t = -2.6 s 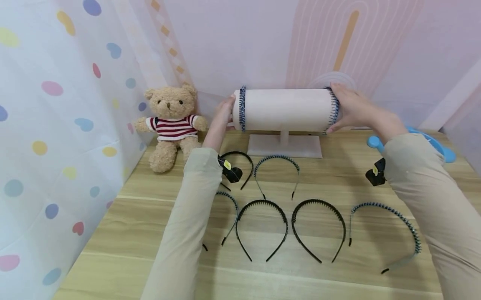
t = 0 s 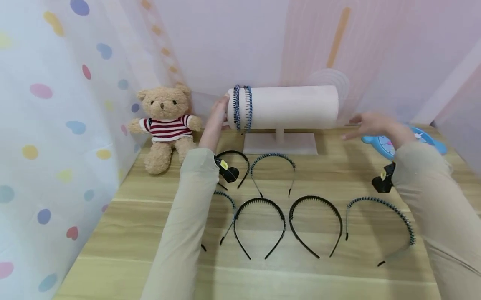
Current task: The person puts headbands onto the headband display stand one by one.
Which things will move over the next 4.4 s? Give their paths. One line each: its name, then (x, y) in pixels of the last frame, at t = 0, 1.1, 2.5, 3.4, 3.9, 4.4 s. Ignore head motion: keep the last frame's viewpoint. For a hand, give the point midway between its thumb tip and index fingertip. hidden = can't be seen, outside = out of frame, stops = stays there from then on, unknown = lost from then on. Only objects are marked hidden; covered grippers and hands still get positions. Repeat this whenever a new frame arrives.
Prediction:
blue toothed headband: (273, 154) (303, 141) (336, 102) (318, 106) (306, 105) (284, 106)

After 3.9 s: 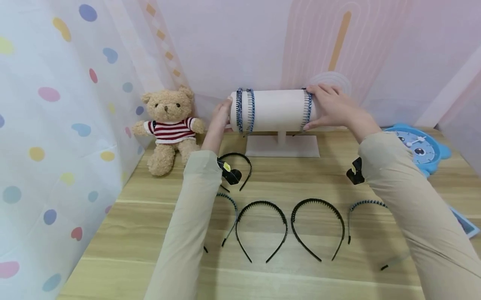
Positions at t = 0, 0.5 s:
blue toothed headband: (308, 108) (286, 108)
right hand: (293, 109) (275, 108)

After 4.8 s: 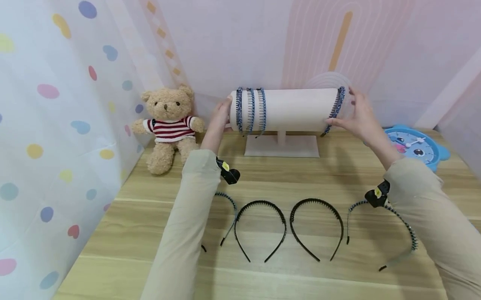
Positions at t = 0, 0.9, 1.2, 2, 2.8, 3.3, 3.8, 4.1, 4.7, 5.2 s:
black headband with dark blue beads: (338, 105) (307, 106) (290, 107) (276, 108) stops
wide blue and black headband: (389, 208) (389, 208) (389, 208) (389, 208) (385, 190) (376, 140) (361, 109) (339, 104) stops
right hand: (323, 105) (293, 107) (278, 107) (294, 103) (375, 190) (359, 141) (344, 100) (329, 87) (326, 94) (315, 99)

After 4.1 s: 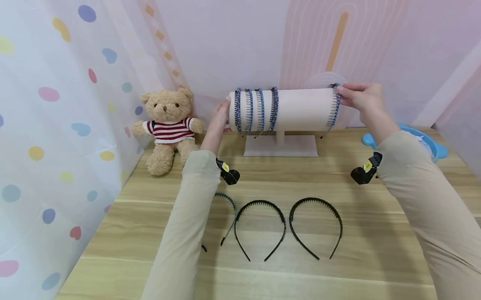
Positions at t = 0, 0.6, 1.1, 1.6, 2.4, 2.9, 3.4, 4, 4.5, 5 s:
wide blue and black headband: (336, 103) (336, 105) (334, 105) (305, 108) (286, 109) stops
black toothed headband: (316, 199) (316, 199) (316, 199) (316, 199) (316, 199) (316, 199) (318, 191) (348, 143) (349, 100) (334, 108)
right hand: (326, 87) (324, 94) (313, 99) (286, 104) (291, 97) (313, 165) (307, 190) (337, 145) (334, 101) (322, 92)

